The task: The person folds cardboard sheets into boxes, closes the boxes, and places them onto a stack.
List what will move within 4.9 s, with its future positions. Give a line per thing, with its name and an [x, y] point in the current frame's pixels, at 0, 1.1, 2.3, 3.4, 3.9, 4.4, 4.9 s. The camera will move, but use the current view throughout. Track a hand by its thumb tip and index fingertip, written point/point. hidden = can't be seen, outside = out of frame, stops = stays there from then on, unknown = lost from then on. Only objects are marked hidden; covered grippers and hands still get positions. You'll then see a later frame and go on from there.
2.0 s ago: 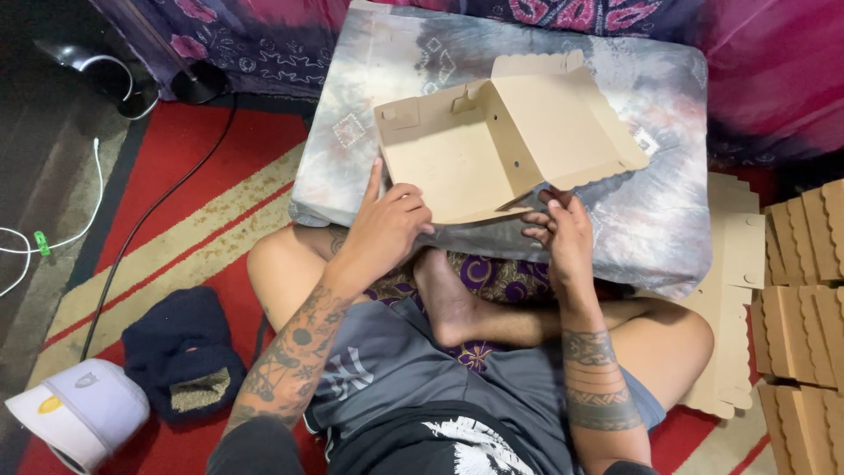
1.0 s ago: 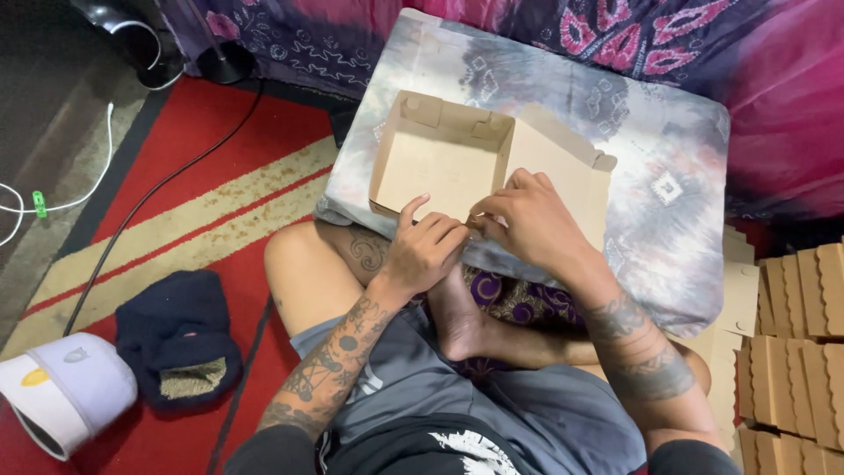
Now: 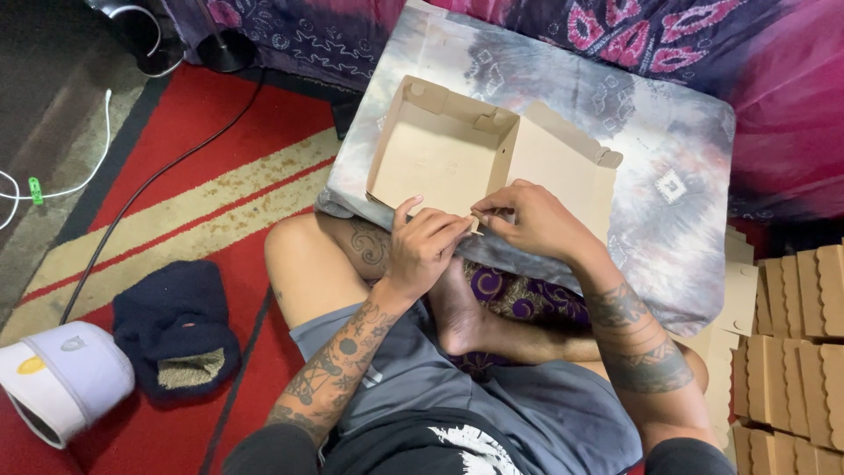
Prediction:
brown cardboard box with scalloped lid: [491, 158] [490, 158] [489, 172] [524, 169] [536, 159] [555, 147] [528, 141]
left hand: [467, 226]/[469, 224] [464, 225]/[470, 223] [476, 237]/[472, 230] [424, 198]/[421, 161] [428, 171]/[434, 141] [506, 221]/[484, 168] [483, 219]/[461, 177]
right hand: [485, 219]/[476, 212] [489, 215]/[467, 211] [484, 233]/[491, 236] [449, 235]/[451, 212] [482, 244]/[492, 229] [564, 233]/[605, 207] [547, 224]/[574, 196]

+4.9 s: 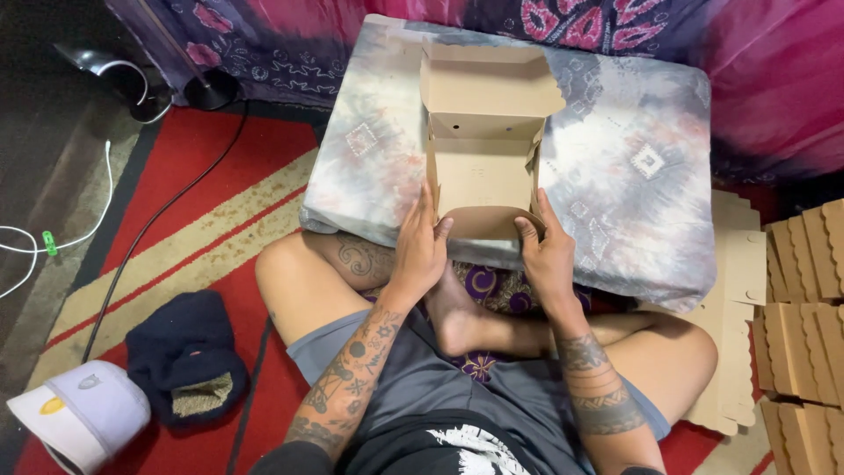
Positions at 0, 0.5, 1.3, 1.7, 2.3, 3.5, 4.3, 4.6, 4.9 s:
brown cardboard box with scalloped lid: [487, 139] [484, 139] [481, 141] [481, 141] [479, 142] [536, 133] [491, 151] [472, 149] [487, 166]
left hand: [452, 220]/[425, 182] [423, 206]/[405, 166] [456, 225]/[413, 154] [438, 214]/[425, 176] [411, 197]/[391, 164] [496, 242]/[472, 192] [489, 221]/[469, 204] [433, 198]/[442, 184] [427, 197]/[438, 179]
right hand: [516, 218]/[541, 186] [549, 221]/[561, 180] [510, 239]/[561, 170] [521, 221]/[532, 189] [574, 195]/[557, 178] [504, 214]/[505, 201] [498, 253]/[481, 249] [576, 248]/[558, 225] [591, 202]/[573, 192]

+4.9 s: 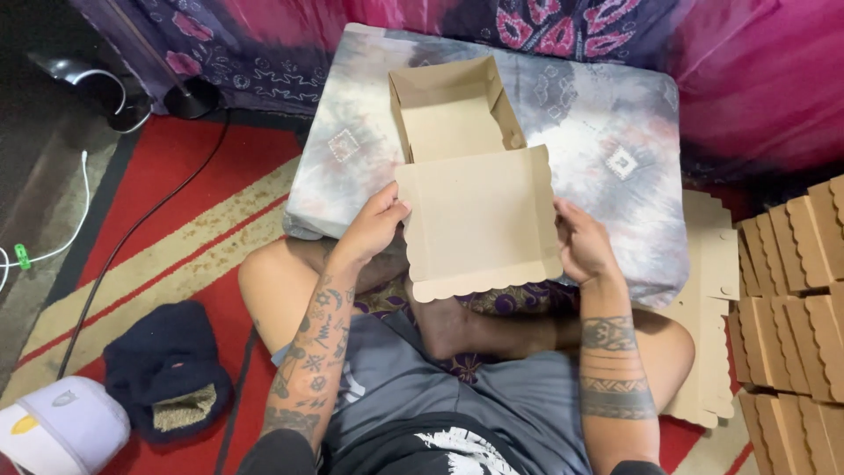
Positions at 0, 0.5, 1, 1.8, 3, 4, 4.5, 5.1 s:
brown cardboard box with scalloped lid: [468, 172] [465, 178] [468, 178] [485, 170] [492, 176] [493, 174] [487, 172] [485, 171]
left hand: [410, 203]/[420, 185] [427, 192]/[423, 184] [418, 175]/[426, 190] [422, 233]/[423, 267] [451, 315]/[431, 248] [454, 264]/[475, 293] [474, 270]/[485, 298] [457, 272]/[471, 296]
right hand: [569, 205]/[553, 196] [518, 215]/[515, 208] [526, 184]/[513, 196] [535, 258]/[523, 269] [567, 286]/[597, 259] [524, 267]/[501, 292] [489, 275]/[478, 292] [511, 276]/[499, 290]

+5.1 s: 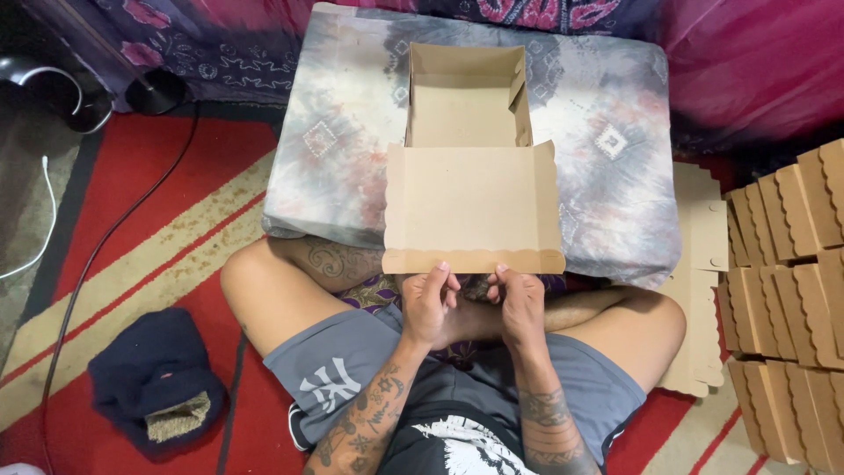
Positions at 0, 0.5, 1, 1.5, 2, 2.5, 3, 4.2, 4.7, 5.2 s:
brown cardboard box with scalloped lid: [470, 158] [476, 156] [469, 157] [475, 157] [476, 161] [475, 160] [449, 157] [457, 158] stops
left hand: [446, 265]/[461, 289] [421, 257]/[438, 282] [397, 248]/[413, 265] [407, 265]/[390, 227] [406, 263]/[393, 234] [400, 257]/[390, 234] [488, 275]/[469, 250] [487, 290]/[493, 284] [490, 276]/[494, 266] [493, 283]/[500, 267]
right hand: [501, 266]/[490, 281] [533, 263]/[522, 277] [542, 262]/[547, 251] [540, 277]/[548, 246] [542, 264]/[549, 250] [537, 262]/[550, 249] [481, 286]/[506, 249] [510, 266]/[513, 259] [497, 272]/[507, 254] [497, 269]/[515, 254]

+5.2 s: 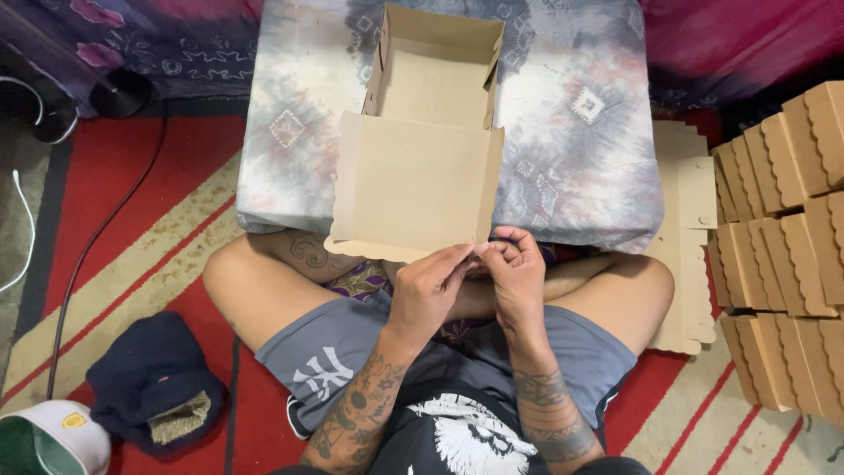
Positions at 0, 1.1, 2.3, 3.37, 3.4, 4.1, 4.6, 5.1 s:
brown cardboard box with scalloped lid: [426, 135] [431, 142] [441, 142] [457, 132] [455, 133] [481, 106] [483, 109] [490, 109]
left hand: [473, 262]/[477, 245] [483, 263]/[497, 244] [500, 258]/[507, 231] [417, 240]/[395, 228] [412, 240]/[388, 229] [426, 223]/[415, 215] [435, 215]/[434, 215] [446, 222]/[446, 214]
right hand: [479, 247]/[496, 230] [496, 256]/[501, 245] [520, 252]/[533, 236] [550, 208]/[560, 196] [548, 206]/[560, 191] [470, 230]/[478, 211] [460, 237]/[456, 230] [476, 228]/[477, 219]

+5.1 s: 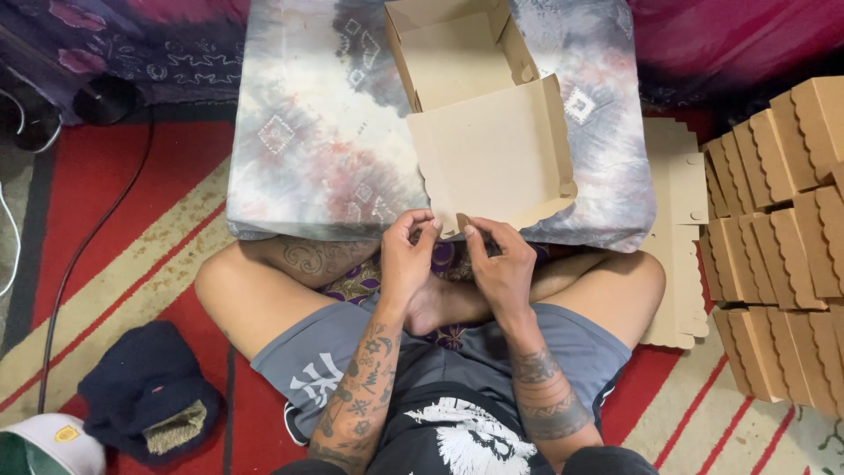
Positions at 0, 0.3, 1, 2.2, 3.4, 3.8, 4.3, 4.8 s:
brown cardboard box with scalloped lid: [480, 108] [484, 111] [479, 111] [478, 107] [455, 112] [454, 112] [462, 149] [461, 197]
left hand: [438, 223]/[439, 214] [449, 233]/[443, 213] [451, 236]/[442, 213] [438, 243]/[441, 217] [421, 224]/[411, 213] [421, 228]/[388, 199] [402, 228]/[400, 210] [421, 257]/[401, 202]
right hand: [469, 228]/[470, 219] [467, 227]/[465, 213] [456, 231]/[456, 212] [447, 240]/[451, 206] [511, 215]/[523, 208] [515, 224]/[524, 216] [528, 250]/[539, 224] [518, 234]/[544, 197]

